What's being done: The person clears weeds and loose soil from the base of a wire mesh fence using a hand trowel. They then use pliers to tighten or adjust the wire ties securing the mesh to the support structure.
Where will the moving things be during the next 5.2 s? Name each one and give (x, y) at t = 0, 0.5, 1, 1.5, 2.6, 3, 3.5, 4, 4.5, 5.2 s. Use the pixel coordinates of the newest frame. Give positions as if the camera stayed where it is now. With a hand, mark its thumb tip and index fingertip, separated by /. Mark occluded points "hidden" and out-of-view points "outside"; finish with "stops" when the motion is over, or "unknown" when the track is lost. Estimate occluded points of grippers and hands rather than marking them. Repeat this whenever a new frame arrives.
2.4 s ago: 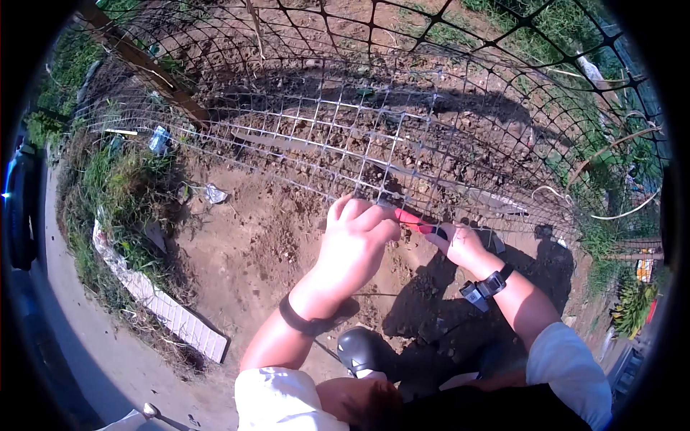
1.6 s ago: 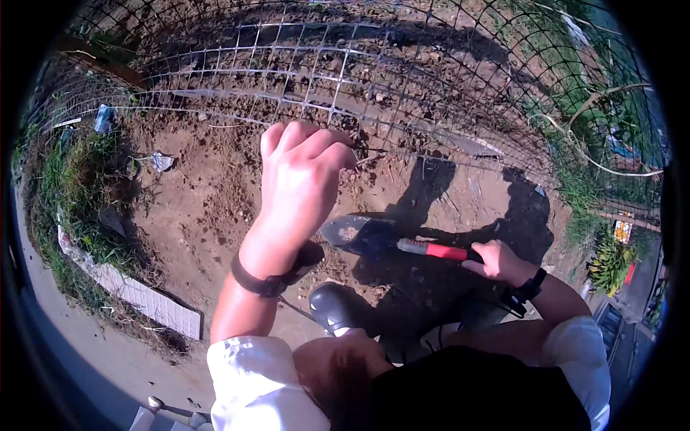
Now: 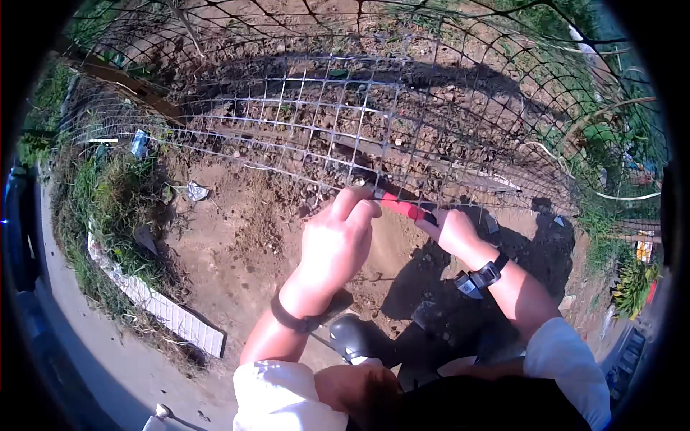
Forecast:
small shovel with red and black handle: (383, 198) (405, 235) (330, 213) (344, 176) (302, 215) (326, 172) (325, 174) (300, 119) (275, 123) (319, 116)
silver wire mesh panel: (350, 124) (328, 119) (326, 131) (321, 121) (318, 116) (321, 107) (313, 103) (303, 111) (319, 105) (326, 102)
left hand: (360, 217)/(370, 212) (382, 217)/(385, 205) (377, 226)/(381, 213) (382, 227)/(384, 207) (394, 223)/(392, 206) (394, 225)/(398, 202) (400, 219)/(402, 192) (395, 218)/(400, 191) (398, 214)/(403, 188) (399, 215)/(406, 182)
right hand: (408, 212)/(428, 205) (436, 261)/(446, 250) (388, 229)/(389, 222) (384, 198)/(381, 180) (356, 237)/(358, 226) (364, 202)/(365, 197) (378, 196)/(377, 192) (356, 163)/(358, 158) (322, 165)/(318, 165) (369, 187)/(363, 181)

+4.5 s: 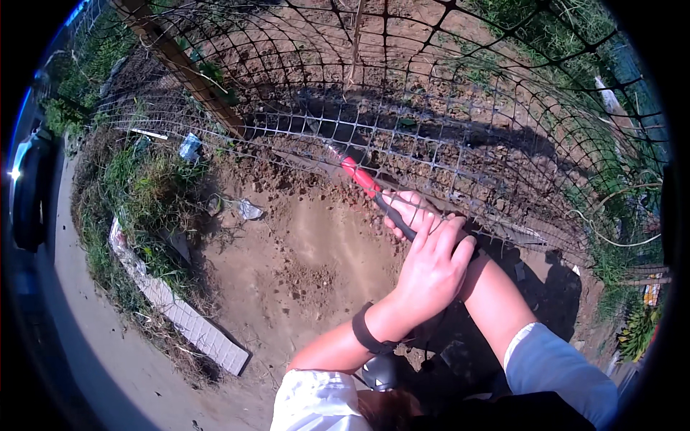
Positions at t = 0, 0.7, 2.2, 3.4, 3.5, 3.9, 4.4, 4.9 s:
small shovel with red and black handle: (345, 162) (388, 163) (406, 205) (457, 197) (442, 224) (464, 211) (347, 258) (312, 215)
silver wire mesh panel: (404, 156) (408, 153) (418, 163) (456, 169) (449, 168) (440, 175) (431, 179) (414, 167)
left hand: (460, 258)/(467, 237) (457, 259)/(468, 232) (454, 256)/(462, 235) (444, 251)/(457, 235) (439, 253)/(452, 237) (436, 255)/(450, 240) (442, 261)/(456, 245) (447, 277)/(459, 254)
right hand: (385, 209)/(378, 207) (426, 233)/(419, 227) (460, 244)/(458, 260) (482, 243)/(475, 244) (476, 267)/(470, 269) (489, 262)/(487, 269) (399, 297)/(397, 284) (355, 242)/(352, 229)

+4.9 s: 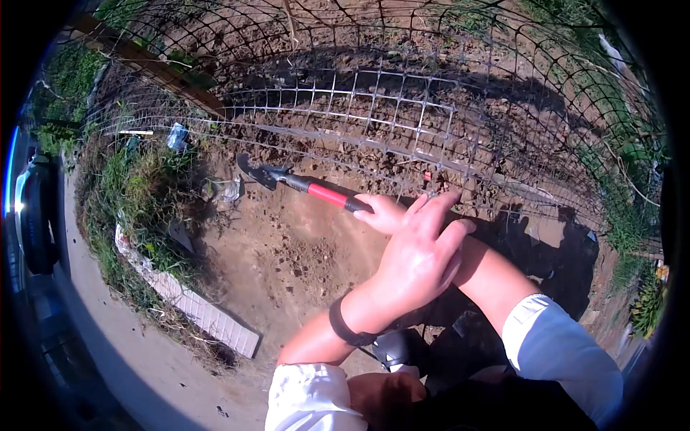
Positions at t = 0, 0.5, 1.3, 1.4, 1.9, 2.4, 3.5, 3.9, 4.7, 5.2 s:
small shovel with red and black handle: (305, 185) (313, 170) (493, 266) (497, 255) (464, 204) (421, 188) (414, 173) (421, 249) (517, 227) (506, 228)
silver wire mesh panel: (404, 124) (409, 119) (417, 121) (407, 117) (401, 116) (404, 116) (412, 122) (406, 124) (392, 121) (389, 125)
left hand: (452, 250)/(464, 223) (462, 241)/(470, 217) (433, 197)/(454, 174) (431, 195)/(451, 176) (429, 213)/(449, 194) (440, 217)/(456, 206) (436, 227)/(449, 218) (425, 219)/(439, 201) (419, 188)/(427, 168) (411, 133)/(406, 119)
right hand: (354, 210)/(351, 197) (382, 209)/(371, 187) (529, 291)/(532, 279) (535, 274)/(539, 265) (500, 231)/(511, 227) (464, 215)/(474, 206) (472, 205)/(475, 194) (462, 274)/(472, 263) (529, 290)/(536, 284) (521, 292)/(526, 288)

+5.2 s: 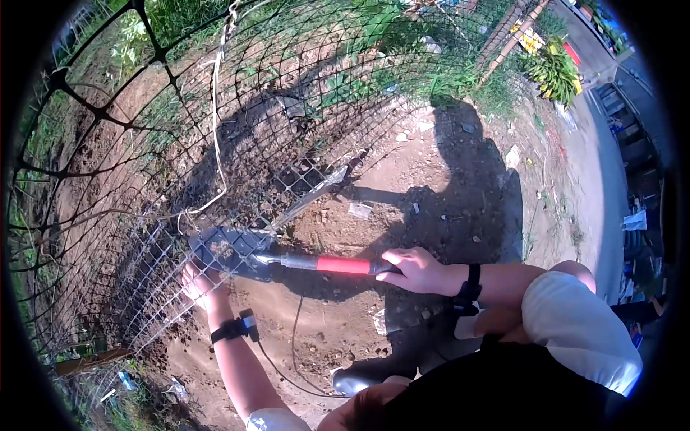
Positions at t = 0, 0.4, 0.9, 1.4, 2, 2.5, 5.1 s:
small shovel with red and black handle: (302, 262) (307, 265) (346, 309) (352, 308) stops
silver wire mesh panel: (205, 253) (220, 241) (220, 241) (220, 241) (220, 241) (220, 241) (208, 215)
small pale stone: hidden (400, 103) (400, 103) (400, 103) (400, 103) (397, 123) hidden
left hand: (204, 262)/(192, 256) (218, 367)/(215, 357) (230, 369)/(220, 353) (258, 369)/(249, 349) (280, 420)/(266, 405) (278, 404)/(264, 388) (227, 218)/(231, 195)
right hand: (380, 276)/(387, 263) (380, 276)/(389, 267) (395, 293)/(397, 280) (393, 269)/(394, 262) (396, 110)/(394, 111) (391, 128)/(395, 124) (303, 148)/(298, 122)

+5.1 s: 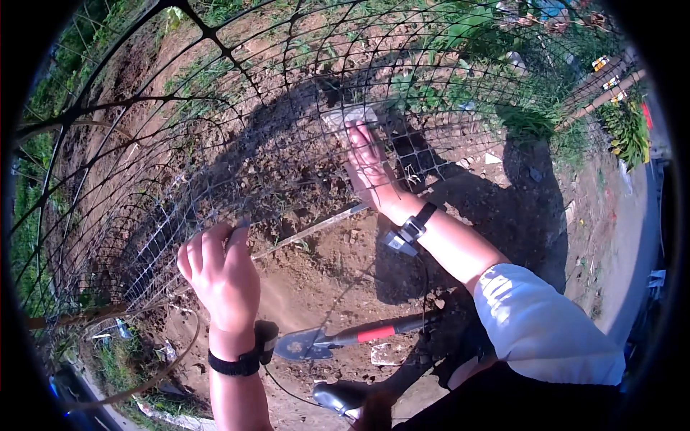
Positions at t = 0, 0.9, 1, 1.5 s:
silver wire mesh panel: (232, 199) (246, 189) (243, 187) (251, 169)
left hand: (236, 242)/(244, 217) (251, 242)/(243, 214) (250, 236)/(238, 208) (257, 221)/(246, 195)
right hand: (350, 157)/(349, 125) (372, 171)/(372, 146) (344, 147)/(350, 121) (335, 136)/(345, 114)

